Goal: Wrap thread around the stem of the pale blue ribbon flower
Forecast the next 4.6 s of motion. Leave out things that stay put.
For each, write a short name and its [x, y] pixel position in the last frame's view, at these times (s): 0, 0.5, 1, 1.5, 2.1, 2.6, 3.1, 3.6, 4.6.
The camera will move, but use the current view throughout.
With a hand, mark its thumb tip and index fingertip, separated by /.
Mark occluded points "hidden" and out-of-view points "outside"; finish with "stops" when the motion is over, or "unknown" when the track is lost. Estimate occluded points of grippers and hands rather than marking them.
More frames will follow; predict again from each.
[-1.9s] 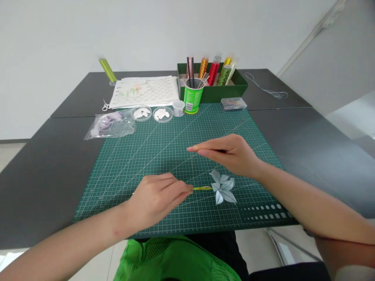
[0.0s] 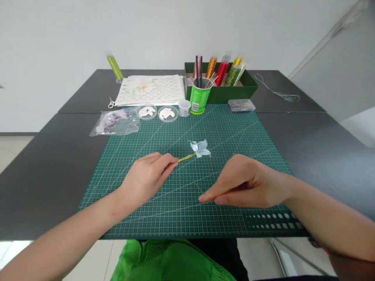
pale blue ribbon flower with stem: [198, 151] [216, 182] [223, 191] [203, 151] [192, 137] [198, 145] [195, 140] [200, 148] [228, 197]
thin green thread: [195, 192] [196, 158] [191, 158] [205, 146] [216, 136] [220, 154] [184, 166] [191, 186] [196, 167]
left hand: [176, 164]/[175, 164] [187, 187]/[189, 186] [189, 194]/[192, 192] [175, 167]/[180, 159] [173, 158]/[177, 154] [178, 163]/[183, 158] [177, 160]/[177, 150] [179, 164]/[179, 164] [193, 198]/[197, 197]
right hand: [215, 203]/[198, 202] [216, 156]/[195, 153] [207, 156]/[189, 150] unknown

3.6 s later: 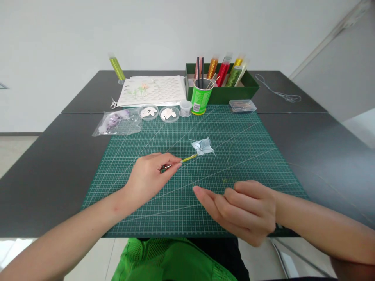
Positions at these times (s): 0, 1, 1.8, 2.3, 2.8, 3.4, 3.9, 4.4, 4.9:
pale blue ribbon flower with stem: [201, 148] [229, 196] [225, 187] [220, 181] [217, 173] [212, 163] [205, 153] [203, 144] [205, 148]
thin green thread: [193, 185] [197, 167] [206, 151] [231, 156] [229, 164] [229, 157] [237, 136] [231, 142] [229, 145]
left hand: [180, 163]/[180, 164] [194, 197]/[198, 196] [189, 193]/[199, 188] [186, 189]/[196, 184] [186, 185]/[195, 180] [186, 176]/[192, 174] [183, 171]/[188, 168] [184, 168]/[188, 165] [184, 169]/[188, 160]
right hand: [204, 188]/[202, 206] [197, 159]/[195, 162] [207, 152]/[205, 150] [232, 134]/[227, 126] [231, 178]/[230, 171] [233, 162]/[220, 148] [254, 119]/[243, 112] [200, 169]/[184, 154] [197, 184]/[186, 184]

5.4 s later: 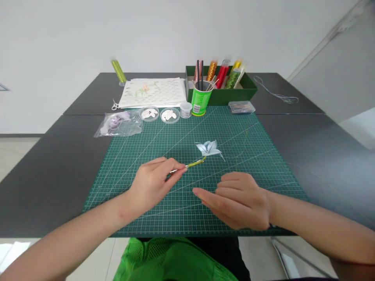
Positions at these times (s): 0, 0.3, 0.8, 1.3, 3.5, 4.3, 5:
pale blue ribbon flower with stem: [207, 151] [216, 163] [232, 193] [209, 153] [214, 162] [208, 154] [217, 170]
thin green thread: [193, 188] [207, 166] [199, 157] [190, 169] hidden [189, 171] [201, 183]
left hand: [184, 170]/[183, 170] [191, 184]/[189, 183] [193, 200]/[199, 195] [178, 172]/[180, 172] [186, 175]/[192, 170] [184, 171]/[189, 166] [189, 180]/[189, 180]
right hand: [207, 197]/[196, 195] [226, 175]/[205, 172] [208, 151]/[197, 148] [198, 173]/[190, 172] unknown

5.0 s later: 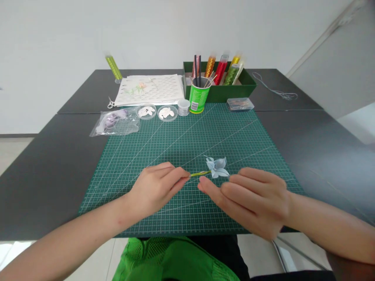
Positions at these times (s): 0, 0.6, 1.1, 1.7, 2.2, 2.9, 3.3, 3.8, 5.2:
pale blue ribbon flower with stem: [215, 169] [232, 206] [192, 138] [125, 80] [174, 110] [191, 129] [199, 140] [221, 178] [192, 135]
thin green thread: [198, 183] [199, 169] [191, 166] [302, 135] [258, 143] [179, 158] [187, 189] [190, 154] [185, 178]
left hand: [187, 179]/[186, 179] [198, 203]/[199, 202] [168, 162]/[178, 157] [130, 119]/[130, 111] [158, 142]/[165, 134] [173, 159]/[178, 147] [175, 161]/[175, 160] [185, 185]/[185, 182] [173, 155]/[176, 151]
right hand: [205, 192]/[206, 192] [199, 163]/[203, 164] [193, 166]/[199, 172] [338, 139]/[353, 150] unknown

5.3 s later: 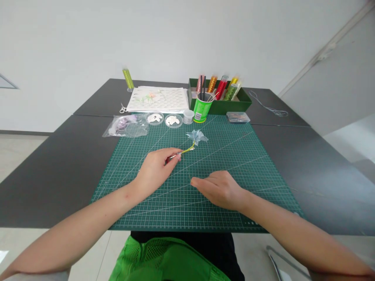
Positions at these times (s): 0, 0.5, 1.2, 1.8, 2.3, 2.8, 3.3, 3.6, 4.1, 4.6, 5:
pale blue ribbon flower with stem: [196, 139] [196, 137] [197, 136] [206, 166] [220, 205] [209, 161] [195, 140] [197, 147] [209, 172] [219, 194] [222, 189]
thin green thread: [189, 175] [188, 171] [190, 171] [206, 179] [201, 165] [195, 159] [185, 176] [186, 182] [196, 181] [200, 163] [196, 162]
left hand: [180, 155]/[183, 155] [180, 152]/[181, 161] [182, 153]/[182, 162] [184, 168]/[184, 175] [191, 193]/[188, 204] [182, 162]/[184, 164] [173, 148]/[173, 150] [175, 152]/[176, 155] [185, 173]/[184, 181] [191, 184]/[189, 189] [192, 180]/[195, 180]
right hand: [200, 183]/[193, 184] [200, 180]/[194, 182] [201, 178]/[195, 181] [219, 185]/[209, 185] [208, 156]/[200, 152] [199, 163]/[196, 163] [194, 188]/[186, 185] [196, 201]/[187, 197] [210, 191]/[195, 184] [208, 159]/[199, 154] [202, 160]/[194, 156]

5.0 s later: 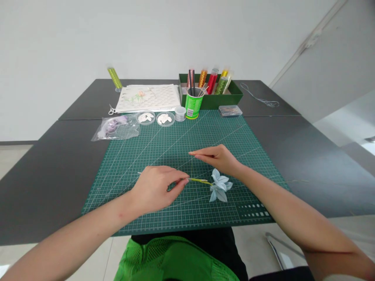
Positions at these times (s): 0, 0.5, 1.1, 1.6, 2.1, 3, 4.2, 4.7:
pale blue ribbon flower with stem: [217, 185] [216, 176] [203, 154] [187, 134] [200, 164] [216, 188] [210, 165] [204, 153]
thin green thread: [190, 160] [188, 161] [184, 167] [179, 175] [185, 187] [192, 160] [187, 163] [185, 168]
left hand: [186, 179]/[189, 178] [182, 174]/[182, 177] [175, 162]/[175, 164] [163, 148]/[163, 151] [174, 166]/[174, 170] [185, 182]/[184, 187] [181, 170]/[180, 174] [177, 164]/[178, 166]
right hand: [195, 157]/[188, 154] [194, 159]/[187, 157] [190, 172]/[184, 170] [188, 185]/[181, 184] [203, 199]/[187, 194] [201, 154]/[190, 151] [197, 165]/[191, 165] [196, 167]/[186, 169]

